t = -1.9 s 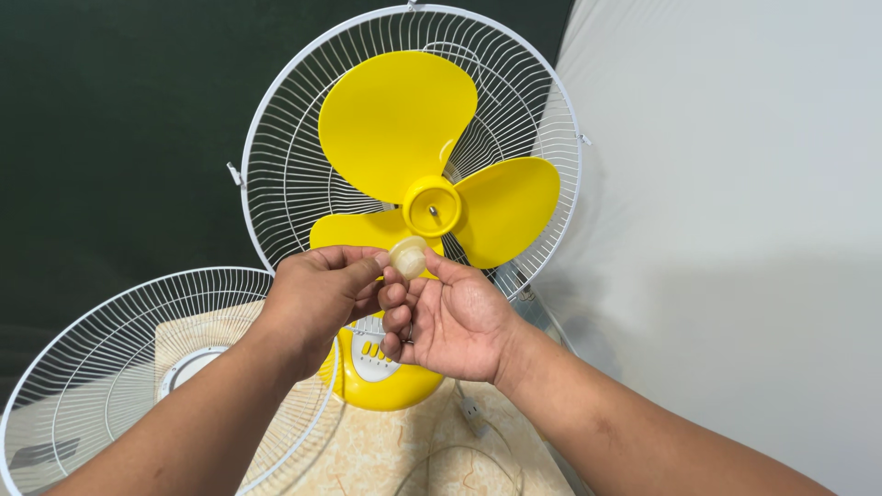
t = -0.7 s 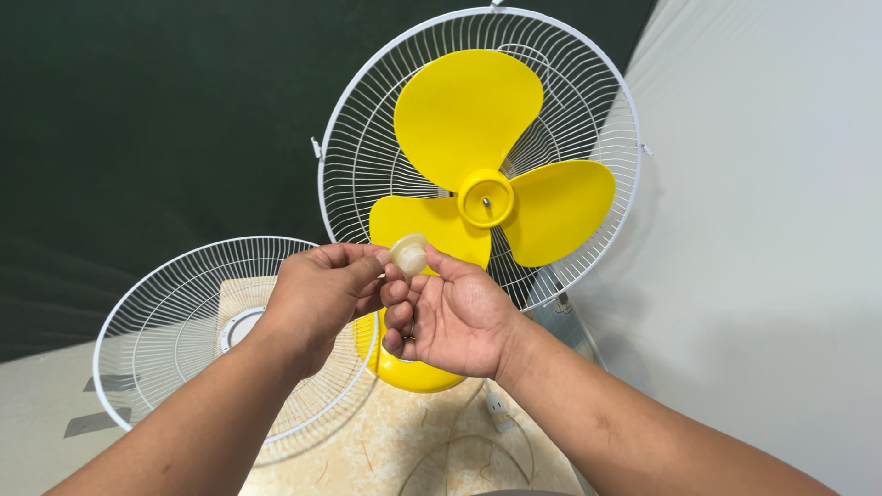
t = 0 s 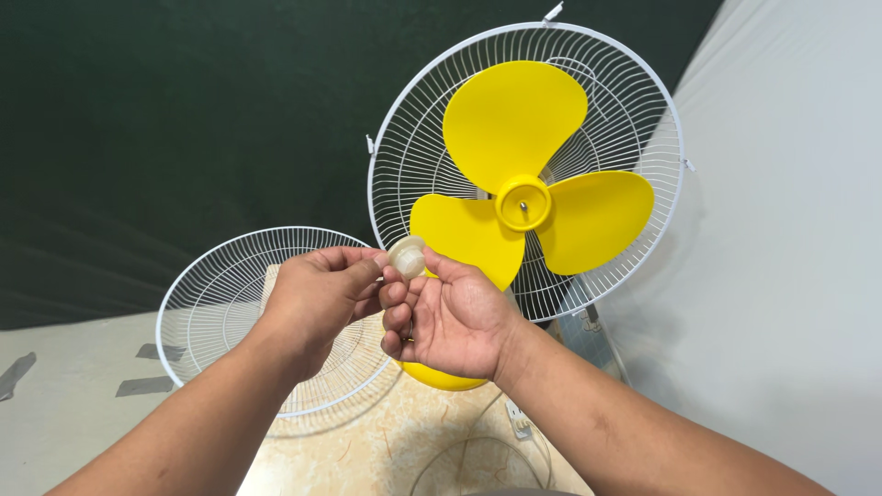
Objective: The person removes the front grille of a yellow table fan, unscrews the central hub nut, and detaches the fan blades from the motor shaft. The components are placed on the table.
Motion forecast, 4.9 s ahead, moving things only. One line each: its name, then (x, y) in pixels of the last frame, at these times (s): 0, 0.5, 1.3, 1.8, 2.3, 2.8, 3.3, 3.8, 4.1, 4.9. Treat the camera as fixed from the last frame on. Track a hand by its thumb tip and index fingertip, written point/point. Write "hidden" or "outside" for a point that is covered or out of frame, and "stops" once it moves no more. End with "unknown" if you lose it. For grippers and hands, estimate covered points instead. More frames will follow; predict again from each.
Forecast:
translucent plastic hub nut: (407, 256) (370, 262) (332, 277) (319, 276) (311, 300) (304, 314) (285, 302) (286, 294) (295, 293) (303, 290)
left hand: (378, 257)/(387, 262) (340, 265)/(350, 269) (310, 284)/(317, 293) (293, 282)/(307, 286) (282, 307)/(292, 310) (270, 319)/(287, 325) (258, 306)/(292, 315) (258, 300)/(291, 301) (268, 292)/(283, 298) (269, 286)/(310, 283)
right hand: (422, 246)/(394, 277) (382, 250)/(357, 282) (346, 256)/(333, 303) (345, 261)/(336, 278) (336, 285)/(339, 297) (333, 304)/(332, 306) (319, 318)/(312, 309) (317, 321)/(312, 308) (316, 329)/(314, 307) (382, 279)/(365, 269)

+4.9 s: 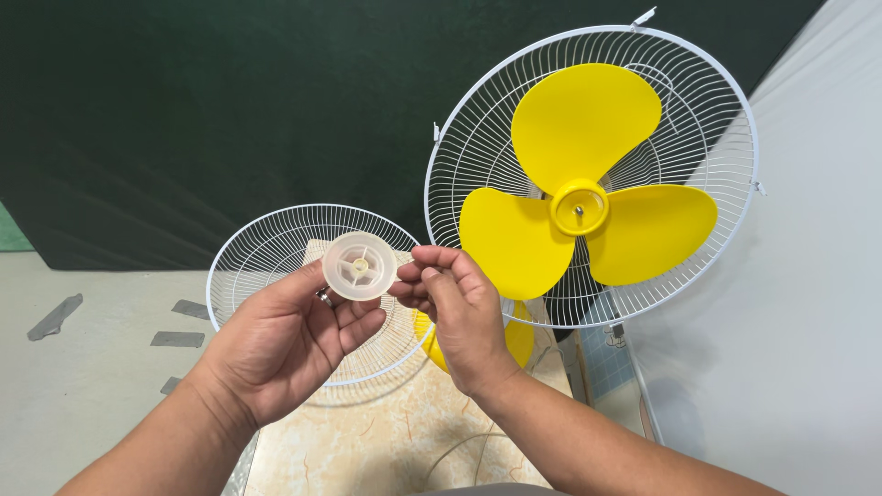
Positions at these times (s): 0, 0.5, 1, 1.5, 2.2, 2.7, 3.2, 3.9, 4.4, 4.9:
translucent plastic hub nut: (360, 266) (363, 269) (351, 278) (345, 287) (333, 306) (302, 328) (288, 345) (307, 344) (316, 364) (313, 377)
left hand: (330, 257)/(366, 260) (332, 261)/(366, 263) (322, 271)/(351, 273) (316, 281)/(340, 287) (303, 298)/(328, 305) (278, 320)/(293, 325) (274, 333)/(278, 340) (307, 335)/(295, 343) (325, 359)/(304, 356) (318, 374)/(303, 365)
right hand: (431, 267)/(415, 255) (435, 268)/(416, 260) (430, 271)/(412, 267) (434, 282)/(417, 281) (425, 302)/(409, 302) (425, 315)/(409, 314) (403, 385)/(405, 374) (436, 445)/(437, 442) (436, 453)/(436, 453) (416, 466)/(415, 470)

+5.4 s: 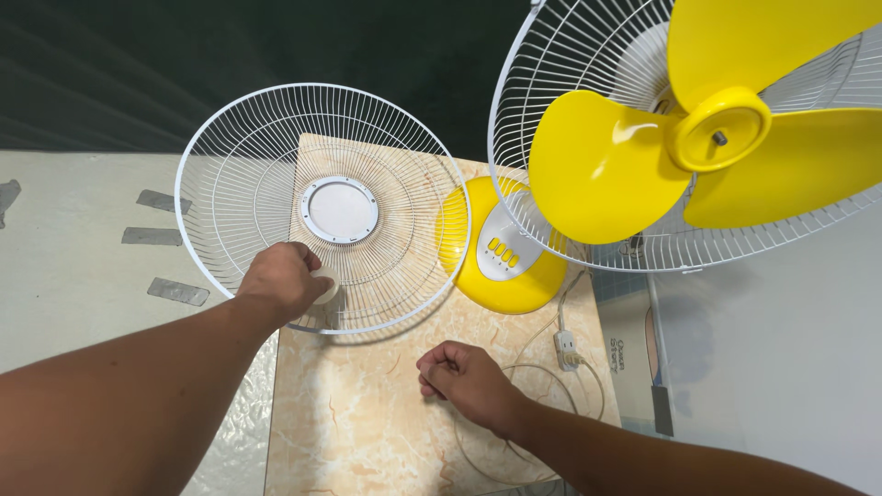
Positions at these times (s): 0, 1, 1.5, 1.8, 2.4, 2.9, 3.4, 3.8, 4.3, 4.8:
translucent plastic hub nut: (324, 288) (335, 281) (329, 275) (333, 271) (342, 261) stops
left hand: (328, 285)/(312, 272) (332, 282)/(322, 268) (325, 282)/(317, 265) (339, 265)/(326, 244) (342, 286)/(334, 270) (325, 351)/(325, 334) (315, 352)/(312, 343) (352, 318)/(347, 307) (396, 293)/(380, 267) (413, 274)/(390, 249)
right hand: (423, 367)/(422, 372) (451, 373)/(447, 376) (457, 364)/(453, 366) (450, 358)/(445, 361) (453, 348)/(448, 349) (477, 357)/(472, 357) (488, 355)/(482, 355) (493, 334)/(487, 337) (508, 306)/(499, 297) (527, 300)/(518, 281)

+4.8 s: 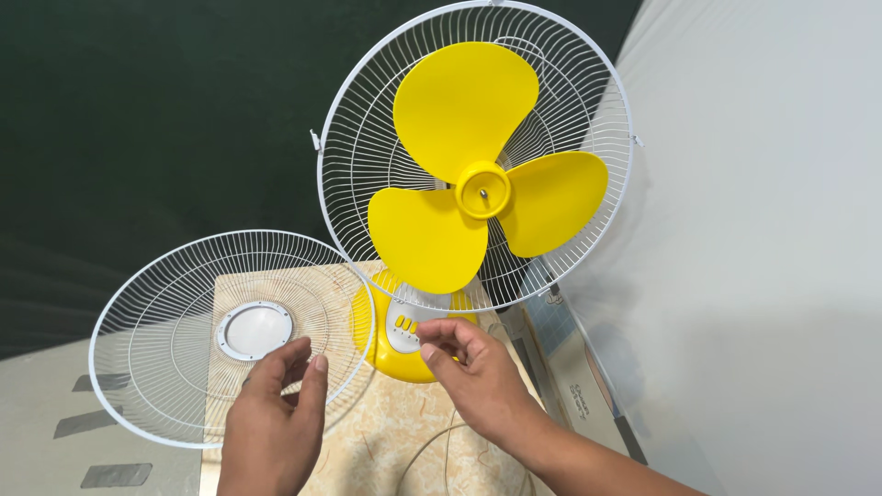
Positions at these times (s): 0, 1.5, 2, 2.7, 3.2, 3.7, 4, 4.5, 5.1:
left hand: (320, 361)/(302, 345) (372, 332)/(348, 314) (365, 329)/(345, 312) (374, 262)/(359, 252) (390, 159)/(367, 152) (390, 94)/(364, 81) (377, 91)/(371, 84) (376, 93)/(374, 88) (391, 112)/(385, 118)
right hand: (427, 352)/(421, 337) (477, 323)/(468, 314) (483, 319)/(473, 308) (531, 266)/(529, 253) (552, 251)/(551, 237) (572, 231)/(571, 218) (579, 211)/(583, 196) (587, 183)/(617, 159) (581, 173)/(588, 164)

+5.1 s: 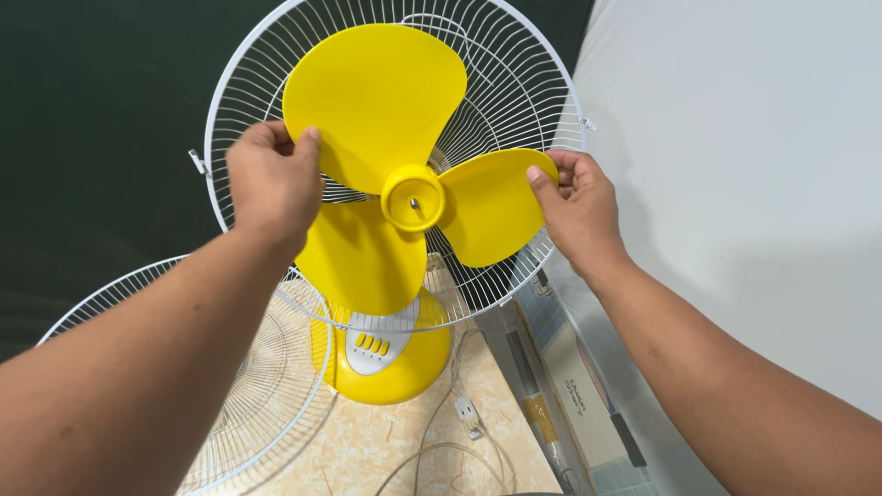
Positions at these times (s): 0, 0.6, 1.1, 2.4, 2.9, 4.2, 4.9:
left hand: (315, 130)/(311, 137) (392, 195)/(365, 173) (413, 216)/(344, 188) (415, 216)/(399, 192) stops
right hand: (533, 170)/(541, 159) (528, 160)/(523, 179) (492, 145)/(504, 161) (439, 192)/(436, 187) (430, 203)/(438, 195) (503, 203)/(509, 188) (493, 190)/(495, 179)

